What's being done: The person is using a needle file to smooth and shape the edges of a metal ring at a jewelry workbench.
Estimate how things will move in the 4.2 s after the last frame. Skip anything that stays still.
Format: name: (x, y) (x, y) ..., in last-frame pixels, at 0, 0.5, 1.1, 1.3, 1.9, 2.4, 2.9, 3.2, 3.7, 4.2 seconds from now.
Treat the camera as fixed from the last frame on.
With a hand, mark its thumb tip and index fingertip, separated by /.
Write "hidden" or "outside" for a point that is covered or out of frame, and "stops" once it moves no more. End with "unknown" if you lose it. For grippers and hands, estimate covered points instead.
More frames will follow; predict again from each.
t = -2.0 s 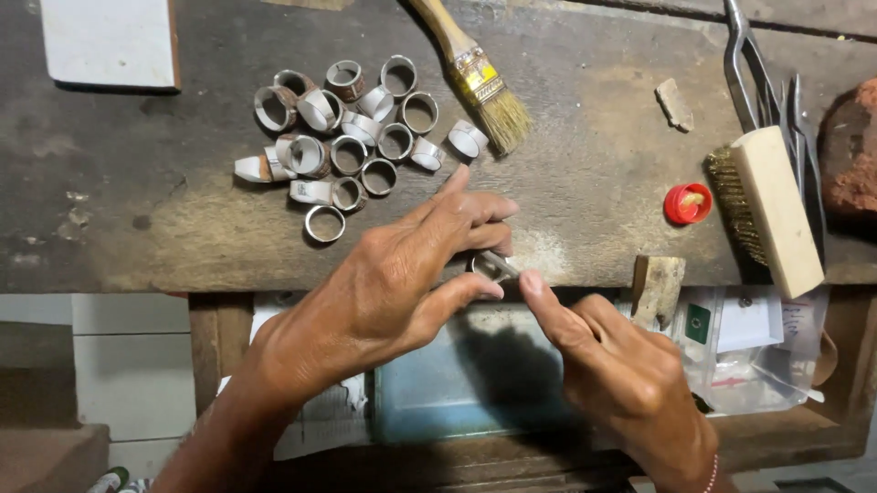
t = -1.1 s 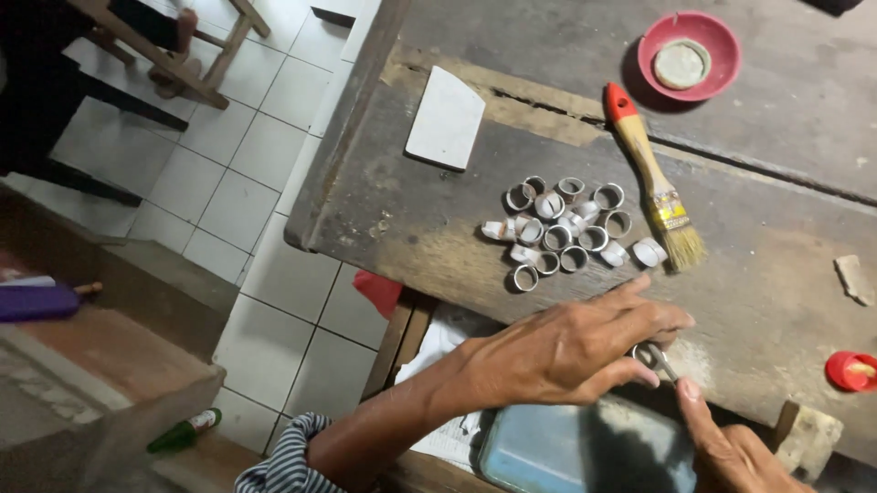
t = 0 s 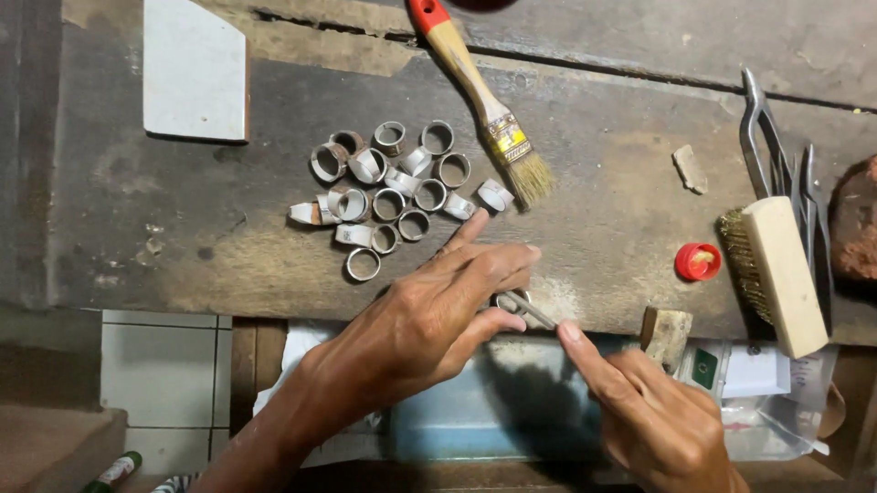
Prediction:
steel needle file: (536, 314) (539, 311) (537, 310) (529, 298) (541, 304) (545, 306) (547, 310) (538, 301) (524, 285) hidden
right hand: (626, 364)/(574, 331) (627, 362)/(573, 330) (614, 361)/(568, 322) (615, 345)/(558, 310) (634, 355)/(572, 321) (632, 354)/(579, 322) (632, 364)/(579, 330) (586, 331)/(539, 296) (586, 331)/(539, 294) (594, 330)/(536, 295)

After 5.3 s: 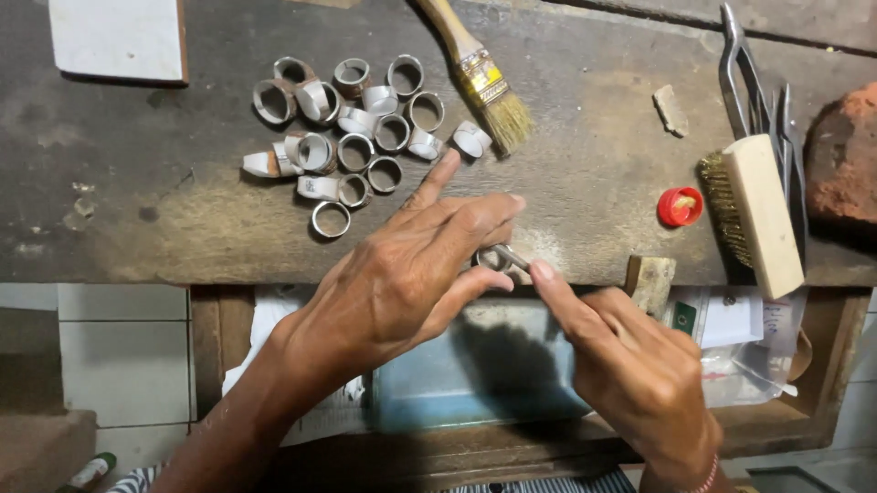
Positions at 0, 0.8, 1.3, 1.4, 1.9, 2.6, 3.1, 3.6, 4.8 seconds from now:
steel needle file: (517, 259) (510, 253) (512, 250) (512, 251) (514, 253) (517, 255) (514, 256) (518, 253) (565, 284)
left hand: (511, 277)/(521, 205) (510, 272)/(528, 208) (513, 277)/(526, 206) (507, 278)/(521, 207) (514, 283)/(526, 210) (509, 281)/(528, 223) (517, 273)/(529, 223) (519, 274)/(528, 223) (525, 297)/(528, 208)
right hand: (602, 298)/(541, 271) (581, 292)/(523, 263) (580, 291)/(525, 260) (589, 281)/(519, 254) (581, 287)/(528, 260) (589, 294)/(528, 265) (581, 296)/(526, 268) (576, 292)/(529, 266) (619, 349)/(603, 316)

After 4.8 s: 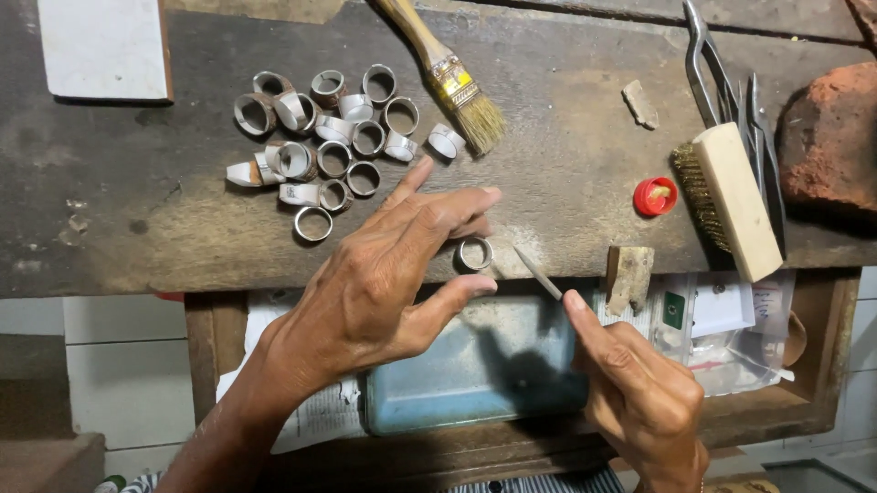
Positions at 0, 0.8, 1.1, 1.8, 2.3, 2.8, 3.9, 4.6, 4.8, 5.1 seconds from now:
steel needle file: (540, 275) (497, 263) (497, 253) (497, 266) (497, 263) (482, 244) (490, 258) (489, 269) (486, 243) (495, 274)
left hand: (497, 286)/(492, 199) (483, 267)/(489, 190) (483, 269)/(487, 190) (482, 265)/(487, 192) (481, 266)/(489, 195) (480, 260)/(489, 184) (481, 262)/(488, 194) (481, 263)/(490, 194) (482, 264)/(490, 196) (489, 271)/(490, 199)
right hand: (595, 336)/(577, 303) (571, 313)/(525, 278) (583, 288)/(527, 261) (566, 309)/(526, 281) (566, 309)/(525, 278) (537, 295)/(502, 257) (570, 298)/(520, 270) (567, 315)/(521, 283) (562, 281)/(498, 252) (563, 319)/(527, 288)

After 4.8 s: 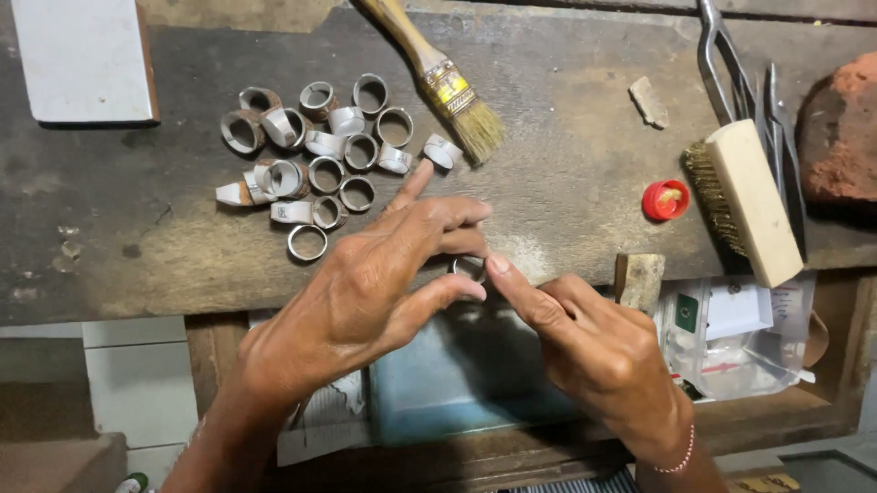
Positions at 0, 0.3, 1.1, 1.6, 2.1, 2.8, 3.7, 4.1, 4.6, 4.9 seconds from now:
silver and copper metal ring: (469, 268) (471, 267) (472, 265) (477, 263) (481, 264) (488, 272) (495, 262) stops
steel needle file: (485, 255) (496, 286) (500, 270) (520, 270) (521, 272) (518, 282) (511, 282) (501, 273) (512, 277) (521, 260)
left hand: (480, 282)/(486, 212) (487, 288)/(486, 215) (487, 290)/(487, 207) (496, 301)/(498, 209) (484, 276)/(476, 286) (491, 288)/(487, 288) (504, 282)/(491, 288) (486, 277)/(490, 290) (498, 277)/(495, 279) (497, 275)/(497, 274)
right hand: (566, 292)/(498, 265) (567, 332)/(529, 301) (589, 317)/(541, 284) (570, 335)/(552, 296) (575, 337)/(554, 295) (571, 351)/(558, 306) (578, 349)/(547, 307) (570, 333)/(531, 296) (578, 339)/(543, 301) (596, 322)/(558, 288)

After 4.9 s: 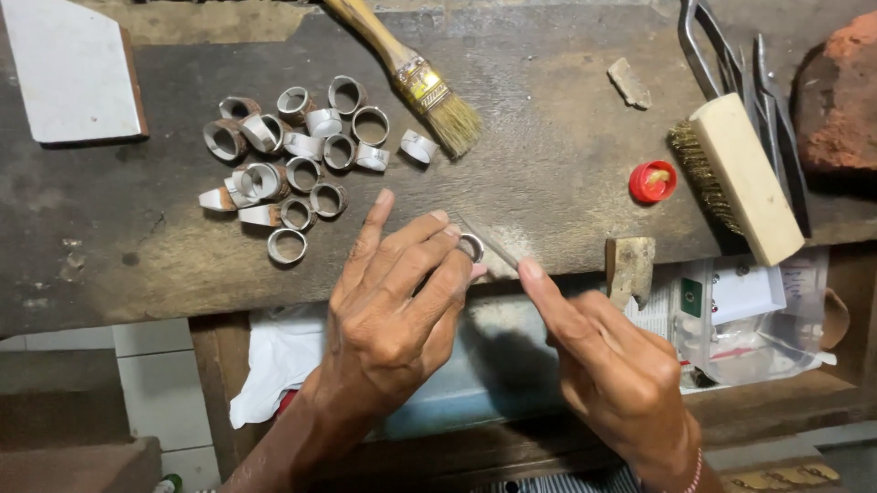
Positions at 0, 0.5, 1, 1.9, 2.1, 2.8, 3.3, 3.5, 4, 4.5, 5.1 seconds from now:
silver and copper metal ring: (469, 248) (468, 250) (471, 251) (548, 353) (538, 351) (535, 340) (524, 330) (520, 330) (522, 328) (517, 328) (510, 328)
steel needle file: (495, 246) (492, 251) (509, 265) (577, 306) (561, 301) (547, 284) (547, 293) (530, 309) (526, 294) (519, 292) (508, 286)
left hand: (466, 262)/(468, 261) (473, 262)/(469, 261) (477, 266)/(471, 266) (551, 389)/(541, 347) (536, 382)/(534, 338) (535, 369)/(527, 326) (524, 360)/(509, 318) (523, 356)/(516, 317) (525, 359)/(517, 316) (526, 352)/(515, 315) (533, 349)/(518, 305)
right hand: (573, 305)/(531, 272) (581, 308)/(526, 276) (595, 323)/(543, 291) (570, 348)/(560, 325) (559, 345)/(548, 322) (551, 324)/(540, 306) (555, 332)/(541, 310) (540, 341)/(532, 325) (542, 332)/(535, 328) (543, 328)/(532, 324) (537, 323)/(521, 315)

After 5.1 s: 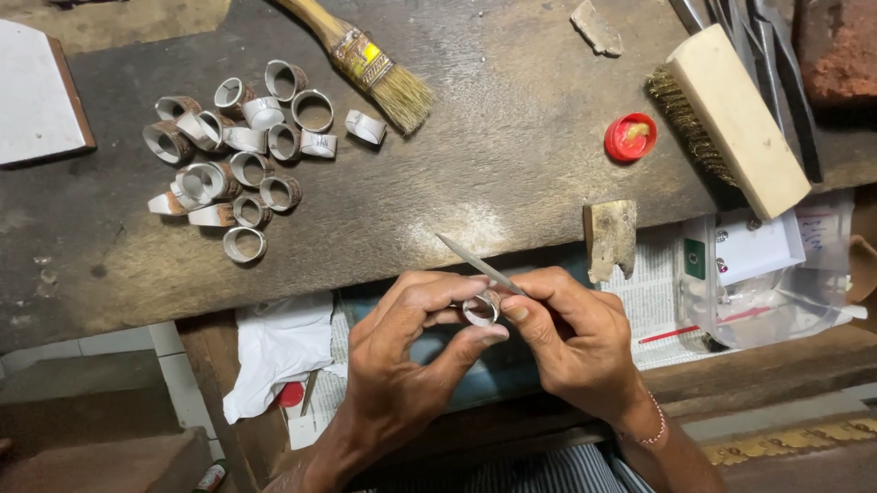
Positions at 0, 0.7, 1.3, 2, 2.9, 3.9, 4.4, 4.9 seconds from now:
steel needle file: (481, 266) (475, 262) (476, 262) (482, 261) (468, 265) (459, 267) stops
left hand: (502, 330)/(481, 286) (506, 334)/(479, 290) (503, 329)/(479, 290) (506, 326)/(483, 289) (494, 339)/(485, 289) stops
right hand: (512, 302)/(498, 294) (509, 300)/(493, 289) (510, 299)/(496, 288) (512, 297)/(499, 287) (504, 300)/(496, 280) (498, 302)/(491, 277) stops

